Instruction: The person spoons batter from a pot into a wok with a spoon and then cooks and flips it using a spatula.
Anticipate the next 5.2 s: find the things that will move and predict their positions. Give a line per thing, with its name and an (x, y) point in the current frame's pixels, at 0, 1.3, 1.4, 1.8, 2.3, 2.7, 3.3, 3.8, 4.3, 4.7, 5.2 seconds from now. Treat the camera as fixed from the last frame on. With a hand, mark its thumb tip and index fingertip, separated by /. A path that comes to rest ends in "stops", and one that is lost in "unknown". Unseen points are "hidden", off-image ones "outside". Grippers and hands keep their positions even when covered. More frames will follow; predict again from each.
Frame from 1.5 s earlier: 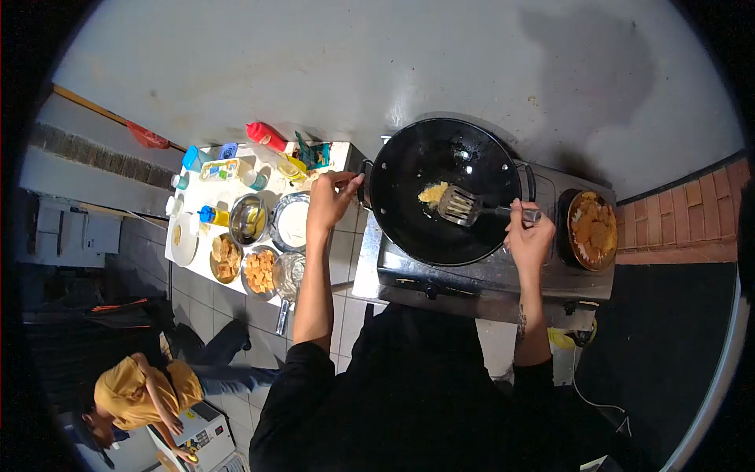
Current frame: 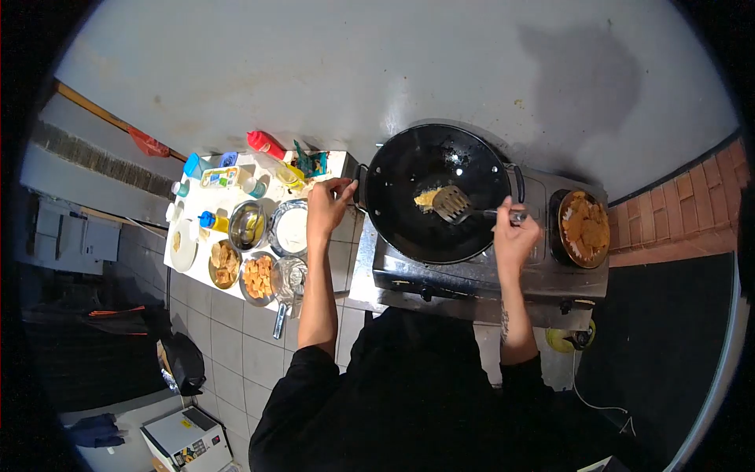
slotted metal spatula: (474, 210) (459, 206) (461, 206) (458, 207) (455, 206) (459, 207) (453, 202) (456, 198) (450, 202) (442, 207) (444, 208)
yellow fried batter: (429, 198) (435, 195) (435, 198) (429, 196) (428, 195) (432, 196) (424, 191) (426, 194) (426, 192) (446, 195) (445, 186)
right hand: (505, 200)/(501, 216) (487, 192)/(488, 208) (491, 191)/(491, 208) (490, 196)/(490, 212) (489, 192)/(490, 212) (489, 187)/(492, 206) (487, 185)/(486, 201) (491, 187)/(490, 199) (470, 202)/(472, 214) (463, 207)/(462, 219) (468, 204)/(466, 219)

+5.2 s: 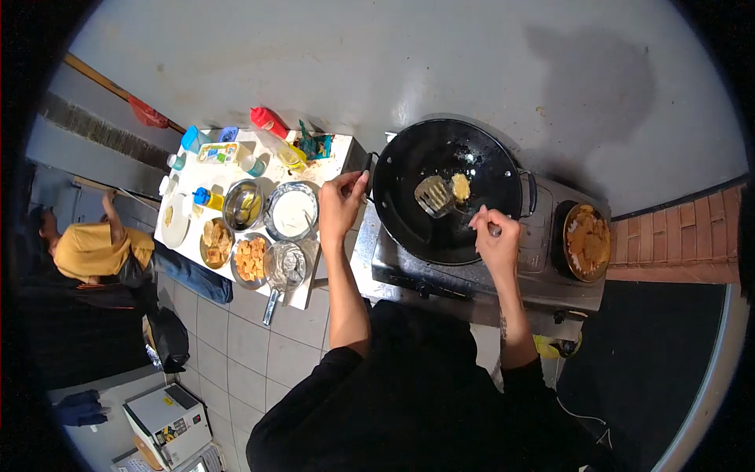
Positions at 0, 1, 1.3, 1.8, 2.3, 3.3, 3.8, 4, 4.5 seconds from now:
slotted metal spatula: (457, 209) (466, 215) (465, 215) (465, 213) (485, 218) (476, 226) (477, 219) (481, 218) (481, 226)
yellow fried batter: (460, 186) (454, 179) (453, 171) (453, 175) (452, 192) (446, 183) (444, 182) (445, 184) (445, 190)
right hand: (482, 208)/(477, 223) (497, 210)/(491, 227) (493, 210)/(489, 226) (496, 207)/(493, 225) (520, 211)/(513, 227) (511, 207)/(502, 223) (514, 198)/(504, 218) stops

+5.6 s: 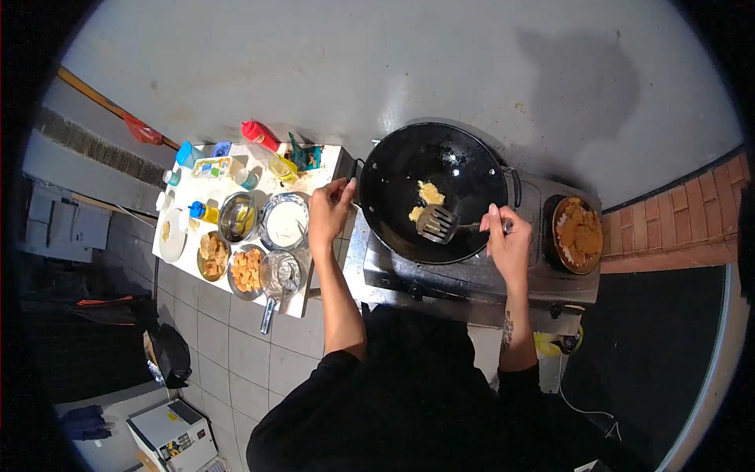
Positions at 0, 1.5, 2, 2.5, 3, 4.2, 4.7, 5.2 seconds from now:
slotted metal spatula: (460, 227) (466, 204) (468, 214) (457, 216) (450, 206) (452, 209) (459, 207) (456, 218)
right hand: (490, 206)/(486, 226) (485, 204)/(485, 205) (496, 205)/(493, 206) (490, 211)/(487, 213) stops

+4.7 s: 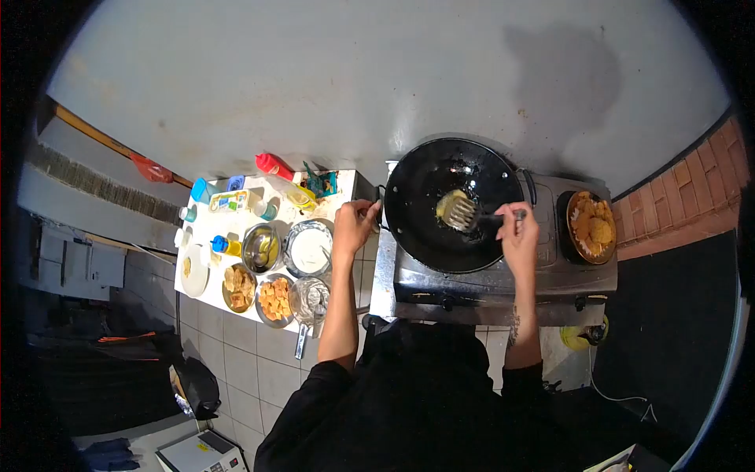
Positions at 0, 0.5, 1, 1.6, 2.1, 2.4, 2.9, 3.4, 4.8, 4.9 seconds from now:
slotted metal spatula: (480, 216) (479, 227) (479, 221) (475, 226) (509, 214) (484, 225) (482, 223) (491, 224) (486, 220) (484, 224)
right hand: (504, 211)/(503, 214) (506, 216)/(505, 219) (505, 217)/(503, 220) (503, 223)/(501, 221) (522, 218)/(521, 213) (515, 218)/(512, 219) (508, 216)/(507, 218) (520, 222)/(518, 221) (510, 208)/(508, 210) (511, 209)/(509, 211)

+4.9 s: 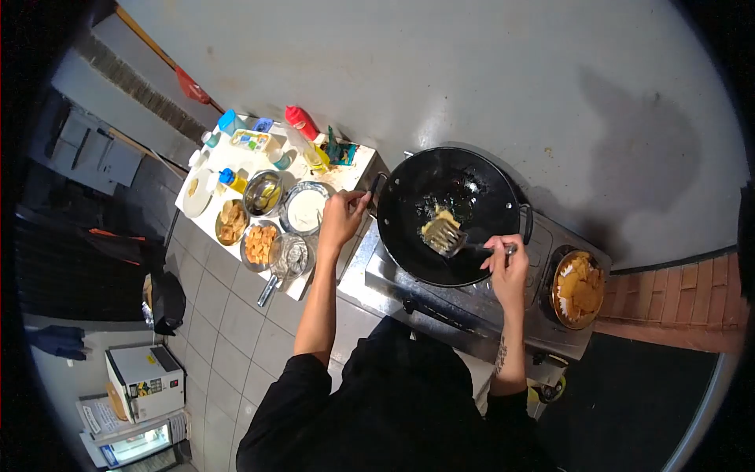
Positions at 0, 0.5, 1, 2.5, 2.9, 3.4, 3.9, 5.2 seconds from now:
yellow fried batter: (440, 225) (434, 206) (434, 217) (429, 219) (429, 223) (430, 213) (434, 226) (429, 219)

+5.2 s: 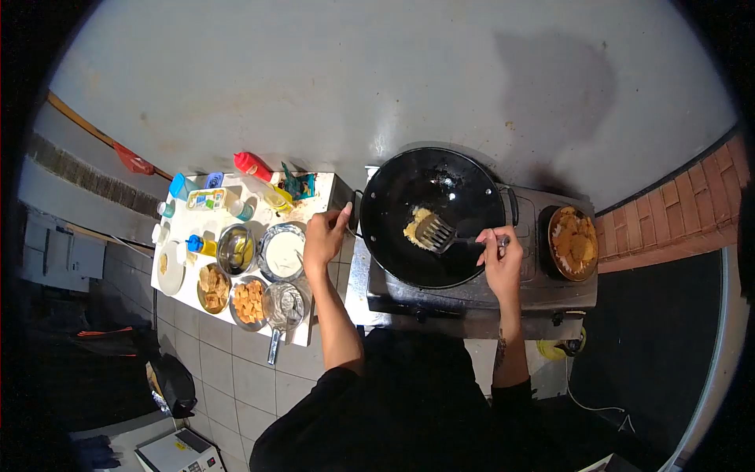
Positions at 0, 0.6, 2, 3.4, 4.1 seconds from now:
slotted metal spatula: (458, 240) (458, 244) (457, 241) (471, 220) (460, 211)
right hand: (488, 233)/(488, 237) (489, 237)/(488, 241) (487, 231)/(486, 236) (484, 201)/(486, 203) (485, 190)/(481, 194)

